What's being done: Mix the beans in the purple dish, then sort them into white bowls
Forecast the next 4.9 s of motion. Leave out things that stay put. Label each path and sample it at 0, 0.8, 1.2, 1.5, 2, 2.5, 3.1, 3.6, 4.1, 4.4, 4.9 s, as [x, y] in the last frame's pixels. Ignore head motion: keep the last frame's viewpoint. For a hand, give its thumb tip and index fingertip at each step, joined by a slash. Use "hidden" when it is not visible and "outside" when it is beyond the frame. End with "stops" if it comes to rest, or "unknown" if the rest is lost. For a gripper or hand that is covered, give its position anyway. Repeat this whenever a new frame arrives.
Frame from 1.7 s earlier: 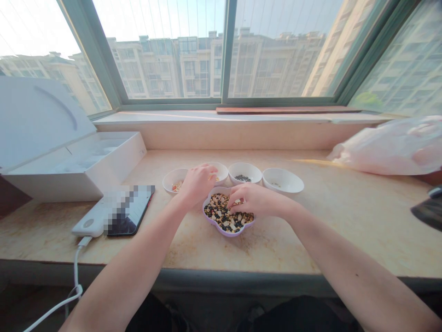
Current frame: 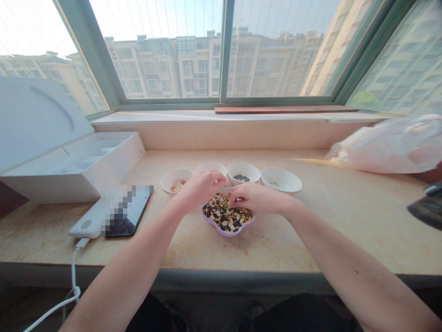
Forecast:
small yellow bean: [230, 205] [229, 179] hidden hidden hidden hidden hidden hidden hidden hidden hidden
small black bean: hidden hidden hidden [211, 206] [225, 185] [243, 170] hidden hidden hidden hidden hidden
small black bean: hidden hidden hidden hidden hidden hidden [218, 208] [227, 181] [231, 182] [242, 172] hidden
left hand: [222, 183]/[224, 190] [226, 174]/[232, 178] [208, 172]/[210, 180] [210, 173]/[213, 175] [215, 180]/[221, 183] unknown
right hand: [234, 206]/[230, 213] [230, 179]/[225, 181] [216, 218]/[209, 213] [217, 210]/[208, 213] [228, 189]/[223, 192] [247, 172]/[242, 171] [242, 174]/[240, 174] [229, 186]/[222, 186] [229, 182]/[232, 189] [242, 172]/[242, 175] [246, 171]/[244, 170]

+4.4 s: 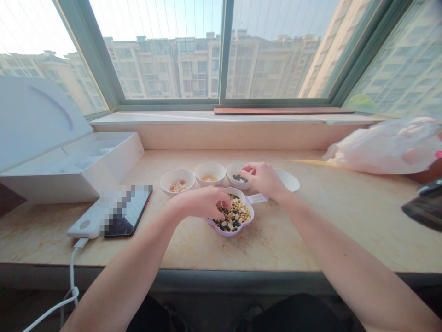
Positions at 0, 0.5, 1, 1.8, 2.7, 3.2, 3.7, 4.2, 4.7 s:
pale pink bean: hidden [225, 215] [200, 174] hidden hidden hidden hidden hidden hidden
pale pink bean: hidden hidden hidden [214, 217] [229, 175] [206, 169] hidden hidden hidden
small yellow bean: hidden hidden hidden hidden hidden hidden hidden [221, 209] [225, 182]
left hand: [221, 215]/[228, 215] [219, 215]/[224, 221] [197, 174]/[201, 178] [182, 182]/[182, 183] [225, 181]/[231, 180] [206, 170]/[204, 177] [184, 185]/[186, 190] [186, 176]/[186, 179] [221, 182]/[226, 182]
right hand: [241, 172]/[240, 175] [244, 171]/[243, 170] [226, 200]/[220, 198] [217, 219]/[213, 223] [228, 175]/[237, 176] [220, 195]/[220, 191] unknown

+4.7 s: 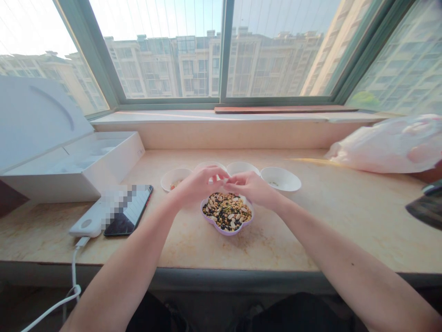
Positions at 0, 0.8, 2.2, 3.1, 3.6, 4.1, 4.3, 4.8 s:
small yellow bean: [225, 182] [211, 174] hidden hidden hidden hidden hidden hidden
small yellow bean: hidden hidden hidden hidden hidden [220, 207] [222, 189] [225, 179]
left hand: [222, 181]/[227, 182] [209, 172]/[209, 178] [230, 180]/[232, 185] [211, 173]/[215, 171] [213, 176]/[219, 175] [213, 176]/[219, 175] [219, 178]/[227, 178] [224, 175]/[225, 180]
right hand: [221, 188]/[223, 193] [228, 216]/[227, 212] [225, 185]/[230, 187] [226, 217]/[220, 217] [225, 212]/[223, 218] [223, 210]/[220, 215] [223, 192]/[221, 197] [225, 185]/[224, 190]

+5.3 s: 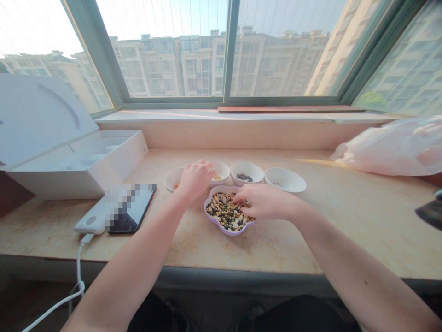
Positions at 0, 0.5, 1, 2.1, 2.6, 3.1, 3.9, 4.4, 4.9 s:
small yellow bean: hidden [234, 205] [229, 196] [214, 173] hidden hidden hidden hidden hidden
small black bean: hidden hidden hidden hidden [226, 222] [231, 183] [243, 172] hidden hidden
small yellow bean: hidden hidden hidden hidden hidden hidden hidden [236, 207] [216, 171]
left hand: [213, 171]/[212, 172] [213, 172]/[215, 174] [219, 173]/[225, 173] [212, 172]/[212, 179] [213, 172]/[213, 178] [219, 181]/[222, 185] unknown
right hand: [243, 209]/[238, 214] [241, 206]/[234, 211] [229, 199]/[230, 202] [232, 226]/[225, 223] [229, 224]/[225, 228] [234, 186]/[229, 188] [245, 174]/[242, 173] [244, 174]/[241, 174] [230, 200]/[225, 198]

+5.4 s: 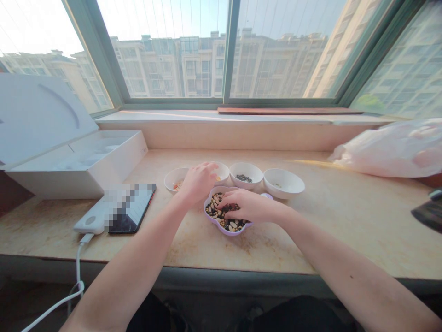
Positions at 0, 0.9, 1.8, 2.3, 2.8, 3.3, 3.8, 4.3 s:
small green bean: hidden [219, 207] [245, 171] [276, 177] hidden hidden hidden hidden
small yellow bean: hidden hidden hidden hidden [233, 208] [222, 172] hidden hidden
left hand: [214, 175]/[218, 170] [216, 176]/[221, 171] [224, 192]/[227, 198] [229, 207]/[235, 215] [229, 206]/[232, 212] [217, 176]/[224, 177] [213, 172]/[216, 168] [215, 175]/[219, 170]

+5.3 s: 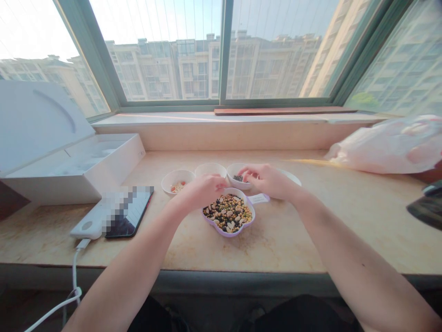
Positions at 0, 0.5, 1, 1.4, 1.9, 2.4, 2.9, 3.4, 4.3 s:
small green bean: [241, 174] [273, 176] hidden hidden hidden hidden hidden hidden hidden
pale pink bean: hidden hidden [235, 210] [202, 172] hidden hidden hidden hidden hidden
small yellow bean: hidden hidden hidden hidden hidden hidden [225, 211] [221, 198] [212, 172]
left hand: [221, 189]/[227, 193] [229, 216]/[231, 220] [232, 211]/[233, 219] [200, 172]/[202, 177] [183, 189]/[183, 191] [188, 183]/[187, 187] [188, 182]/[187, 186] [211, 174]/[215, 173] [212, 171]/[210, 178]
right hand: [245, 178]/[236, 179] [277, 178]/[272, 178] [269, 174]/[270, 176] [241, 180]/[238, 178] [225, 226]/[227, 210] [227, 216]/[228, 218] [228, 212]/[225, 217] [221, 201]/[224, 205] [226, 211]/[222, 206]

